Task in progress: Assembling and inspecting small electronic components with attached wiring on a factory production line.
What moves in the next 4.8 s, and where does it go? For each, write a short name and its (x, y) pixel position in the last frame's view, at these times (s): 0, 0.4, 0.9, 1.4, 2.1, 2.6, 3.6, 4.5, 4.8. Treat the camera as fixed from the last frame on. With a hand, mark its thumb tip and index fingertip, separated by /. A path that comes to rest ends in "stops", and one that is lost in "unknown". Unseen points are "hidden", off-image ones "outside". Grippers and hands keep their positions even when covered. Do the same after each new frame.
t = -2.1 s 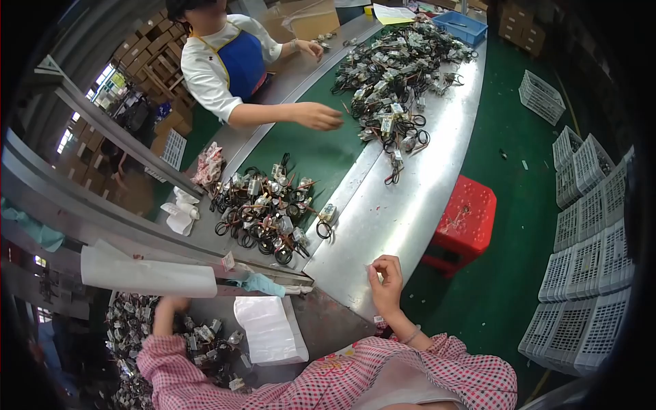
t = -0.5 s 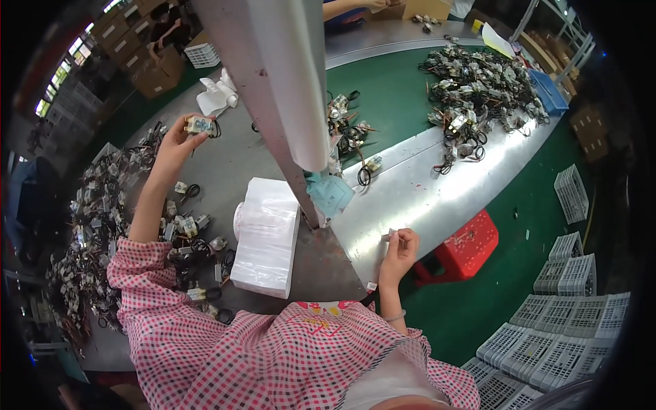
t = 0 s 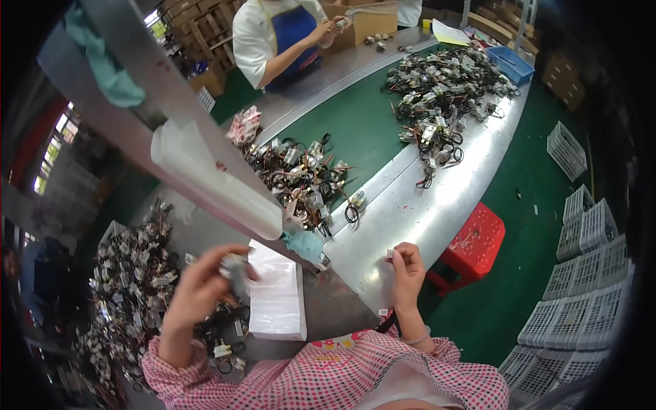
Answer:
grey thermostat with coiled black lead: (236, 275) (281, 309) (322, 267) (346, 239) (364, 232) (366, 234) (364, 235) (329, 267) (141, 228)
small red-edged sticker label: (391, 253) (412, 253) (415, 247) (391, 237) (379, 248) (380, 249) (376, 252) (336, 271) hidden
left hand: (228, 277)/(244, 247) (240, 334)/(313, 270) outside (333, 255)/(342, 189) (355, 243)/(357, 188) (356, 250)/(360, 190) (355, 252)/(358, 194) (309, 267)/(329, 223) (134, 231)/(145, 191)
right hand: (394, 254)/(396, 254) (416, 252)/(413, 249) (430, 243)/(423, 241) (396, 235)/(402, 229) (388, 247)/(393, 240) (388, 249)/(393, 242) (383, 251)/(388, 245) (366, 283)/(356, 235) (376, 262)/(372, 244)

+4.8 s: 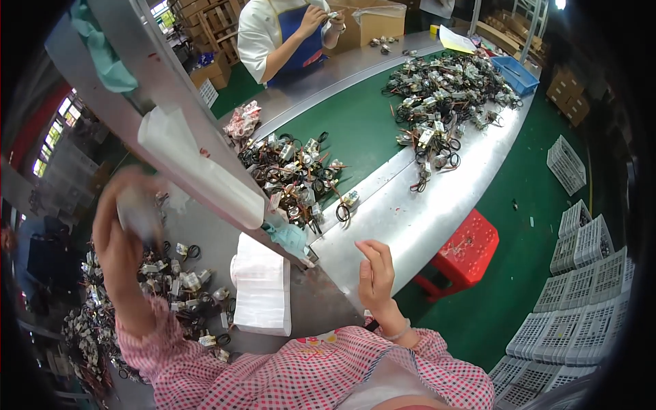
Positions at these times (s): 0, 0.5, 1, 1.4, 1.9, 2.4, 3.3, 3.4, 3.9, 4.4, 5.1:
grey thermostat with coiled black lead: (138, 213) (272, 107) hidden hidden hidden hidden hidden hidden hidden hidden hidden
white roll of sticker labels: (261, 284) (261, 284) (261, 284) (261, 284) (261, 284) (261, 284) (261, 284) (261, 284) (261, 284) (260, 280) (248, 288)
left hand: (132, 215)/(144, 179) (277, 127)/(277, 118) (293, 145)/(290, 139) (289, 134)/(284, 132) (158, 152)/(161, 145) (166, 393)/(200, 367) outside outside (169, 409)/outside (249, 324)/(245, 290) (247, 289)/(240, 259)
right hand: (365, 263)/(362, 245) (361, 268)/(362, 253) (365, 267)/(366, 257) (365, 266)/(365, 256) (350, 306)/(341, 313) (310, 316)/(291, 318) (272, 306)/(256, 303) (274, 317)/(263, 304) (281, 324)/(266, 296) (291, 322)/(282, 302) (285, 298)/(288, 287)

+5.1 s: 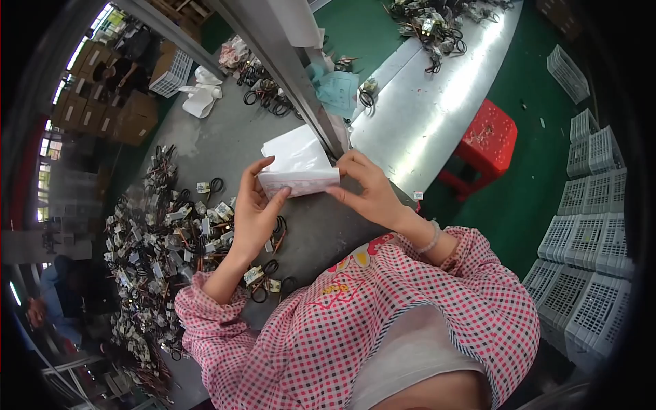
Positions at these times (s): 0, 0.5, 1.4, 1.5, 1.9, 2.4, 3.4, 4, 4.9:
white roll of sticker labels: (297, 166) (293, 156) (287, 150) (286, 151) (289, 151) (288, 152) (288, 153) (283, 149) (266, 158)
left hand: (287, 190)/(272, 160) (291, 182)/(284, 180) (294, 174)/(299, 161) (289, 172)/(297, 157) (291, 172)/(296, 166) (304, 173)/(301, 166) (304, 171)/(304, 168) (312, 179)/(312, 176) (311, 176)/(314, 180)
right hand: (333, 189)/(334, 175) (331, 163)/(328, 157) (335, 160)/(327, 157) (336, 159)/(328, 155) (341, 159)/(335, 156) (343, 156)/(341, 144) (350, 155)/(339, 143) (339, 169)/(315, 147) (331, 179)/(302, 143)

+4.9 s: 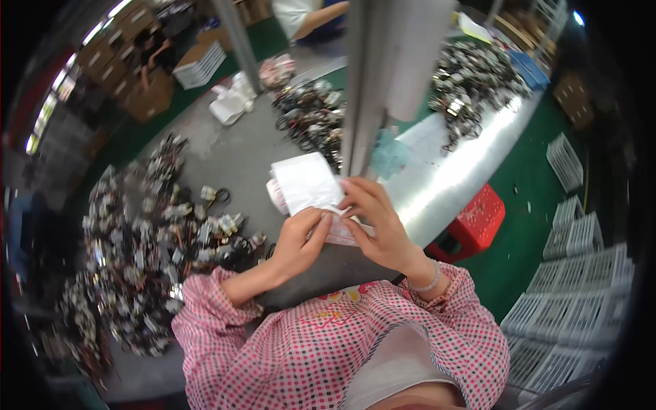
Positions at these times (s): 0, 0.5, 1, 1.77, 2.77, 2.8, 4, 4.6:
grey thermostat with coiled black lead: (212, 194) (208, 201) (206, 147) (361, 160) (392, 173) (390, 170) (407, 162) (405, 165)
white roll of sticker labels: (308, 192) (367, 235) stops
small red-edged sticker label: hidden (383, 247) (406, 227) (428, 190) (401, 192) (399, 188) (395, 171) (396, 175)
small red-edged sticker label: hidden (382, 233) (408, 212) (440, 157) (413, 157) (411, 155) (409, 141) (411, 145)
small red-edged sticker label: hidden (394, 195) (417, 186) (473, 114) (438, 119) (437, 118) (443, 106) (447, 107)
small red-edged sticker label: hidden (408, 192) (428, 179) (500, 111) (461, 111) (459, 109) (467, 95) (468, 97)
left hand: (328, 218)/(328, 221) (206, 200)/(211, 183) (207, 157)/(201, 141) (351, 167)/(349, 126) (374, 202)/(374, 138) (373, 202)/(373, 139) (377, 177)/(372, 134) (376, 183)/(368, 136)
right hand: (347, 225)/(339, 187) (389, 247)/(414, 193) (415, 227)/(428, 183) (440, 191)/(493, 119) (408, 186)/(457, 118) (406, 183)/(455, 117) (406, 169)/(465, 102) (403, 172)/(464, 104)

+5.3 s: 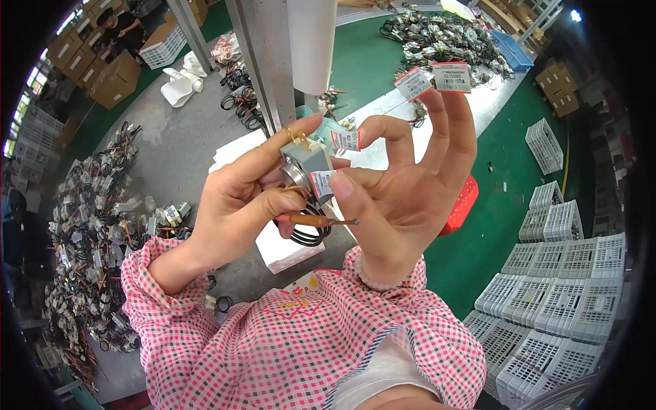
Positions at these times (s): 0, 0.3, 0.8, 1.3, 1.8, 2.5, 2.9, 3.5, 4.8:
grey thermostat with coiled black lead: (309, 173) (305, 169) (301, 161) (305, 170) (306, 173) (310, 170) (303, 163) (257, 204) hidden
small red-edged sticker label: (323, 183) (319, 178) (312, 169) (317, 180) (321, 184) hidden hidden hidden hidden
small red-edged sticker label: (345, 139) (338, 137) (330, 128) (334, 138) (343, 138) (354, 141) (347, 139) hidden hidden
small red-edged sticker label: (413, 84) (389, 77) (390, 74) (404, 78) (422, 91) (438, 110) hidden hidden (361, 154)
small red-edged sticker label: (451, 77) (425, 63) (419, 56) (433, 66) (446, 88) (426, 111) (426, 112) hidden (386, 160)
left hand: (305, 198)/(301, 119) (299, 188)/(306, 123) (293, 172)/(298, 115) (296, 188)/(295, 118) (294, 199)/(301, 117) (298, 196)/(306, 123) (292, 191)/(301, 117) (252, 221)/(255, 170) (253, 75)/(271, 54)
right hand: (335, 175)/(448, 88) (331, 172)/(423, 75) (326, 165)/(406, 71) (329, 173)/(431, 79) (329, 176)/(442, 99) (331, 179)/(442, 122) (323, 172)/(437, 120) (296, 208)/(344, 165) (357, 171)/(388, 161)

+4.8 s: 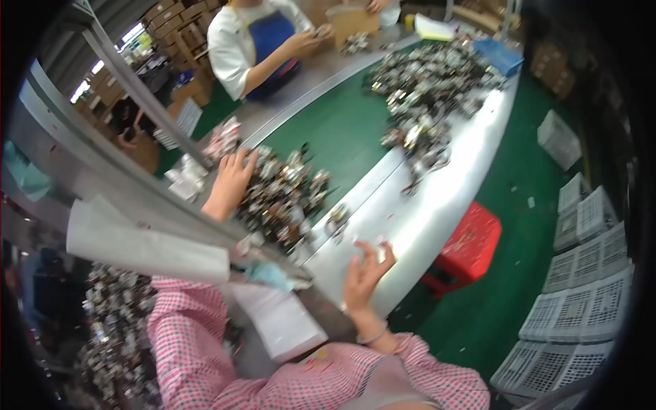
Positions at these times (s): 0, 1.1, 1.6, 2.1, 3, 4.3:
grey thermostat with coiled black lead: hidden hidden (174, 314) (156, 300) (246, 342) (249, 356)
small red-edged sticker label: hidden hidden (405, 258) (393, 269) (272, 356) (266, 369)
small red-edged sticker label: (356, 241) (524, 251) (451, 250) (438, 258) (315, 285) (327, 303)
small red-edged sticker label: (382, 241) (544, 266) (466, 254) (455, 259) (382, 251) (400, 282)
left hand: (241, 174)/(252, 149) (192, 292)/(197, 273) (178, 327)/(178, 308) (157, 308)/(144, 280) (226, 356)/(215, 255) (248, 376)/(219, 271)
right hand: (354, 257)/(384, 242) (495, 268)/(538, 259) (406, 262)/(463, 256) (395, 272)/(451, 263) (290, 365)/(388, 237) (281, 374)/(415, 267)

